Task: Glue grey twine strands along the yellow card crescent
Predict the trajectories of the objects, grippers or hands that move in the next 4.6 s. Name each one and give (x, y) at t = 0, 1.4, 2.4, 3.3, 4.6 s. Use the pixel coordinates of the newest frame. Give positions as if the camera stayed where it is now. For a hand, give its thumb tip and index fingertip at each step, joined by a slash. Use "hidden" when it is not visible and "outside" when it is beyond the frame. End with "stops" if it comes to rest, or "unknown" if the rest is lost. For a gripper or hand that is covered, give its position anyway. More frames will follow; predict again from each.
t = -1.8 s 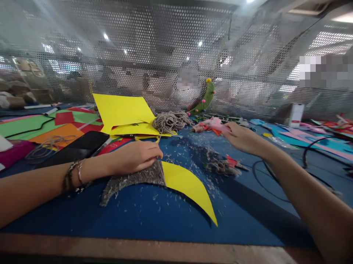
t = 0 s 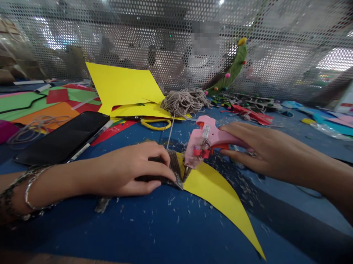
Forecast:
pink hot glue gun: (207, 139) (208, 134) (209, 129) (211, 125) hidden
left hand: (159, 180)/(176, 183) (158, 180)/(175, 184) (159, 180)/(175, 184) (158, 179)/(175, 184) (160, 184)/(169, 156)
right hand: (221, 151)/(214, 136) (223, 146)/(219, 133) (221, 141)/(220, 130) (220, 137)/(221, 126) unknown

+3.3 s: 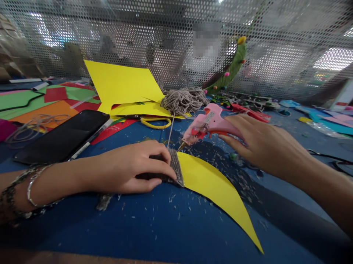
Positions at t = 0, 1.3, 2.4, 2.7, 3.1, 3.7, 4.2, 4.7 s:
yellow card crescent partly covered in grey twine: (180, 169) (181, 172) (174, 187) stops
pink hot glue gun: (211, 123) hidden (248, 131) stops
grey twine strand: (170, 134) (170, 134) (186, 164) (189, 168) (188, 166) (184, 161) (180, 160) (178, 158)
left hand: (159, 177)/(176, 181) (161, 181)/(169, 154) (146, 194)/(166, 197) (145, 220)/(172, 207) (143, 237)/(177, 213) (142, 233)/(176, 212) (140, 227)/(176, 212) (137, 224)/(176, 213)

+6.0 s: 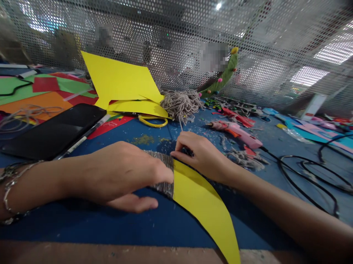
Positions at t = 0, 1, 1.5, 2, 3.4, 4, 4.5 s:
left hand: (153, 199)/(164, 187) (162, 157)/(146, 162) (161, 150)/(150, 153) (161, 179)/(172, 174) (162, 182)/(175, 182) (160, 181)/(158, 180) (160, 181)/(151, 180)

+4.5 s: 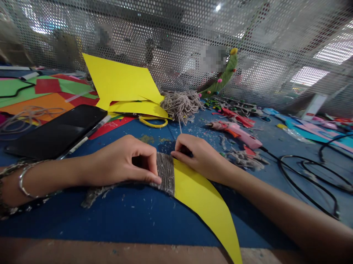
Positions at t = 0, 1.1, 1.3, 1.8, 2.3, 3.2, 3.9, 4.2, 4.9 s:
left hand: (160, 180)/(151, 180) (162, 161)/(140, 175) (163, 166)/(158, 172) (161, 174)/(160, 179) (170, 177)/(169, 175) (174, 174)/(170, 178) (174, 192)/(172, 196) (176, 206)/(174, 212) unknown

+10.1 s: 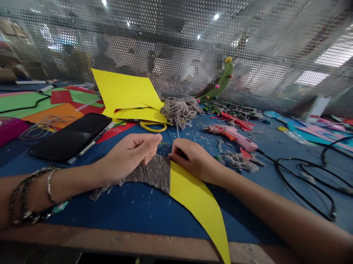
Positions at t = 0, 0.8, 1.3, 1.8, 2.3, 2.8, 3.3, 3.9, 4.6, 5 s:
left hand: (162, 137)/(146, 157) (170, 139)/(156, 150) (156, 124)/(139, 147) (152, 122)/(150, 137) (144, 110)/(146, 114) (157, 167)/(169, 155) (154, 183)/(168, 170) (152, 195)/(166, 180) (149, 200)/(167, 176) (142, 214)/(167, 187)

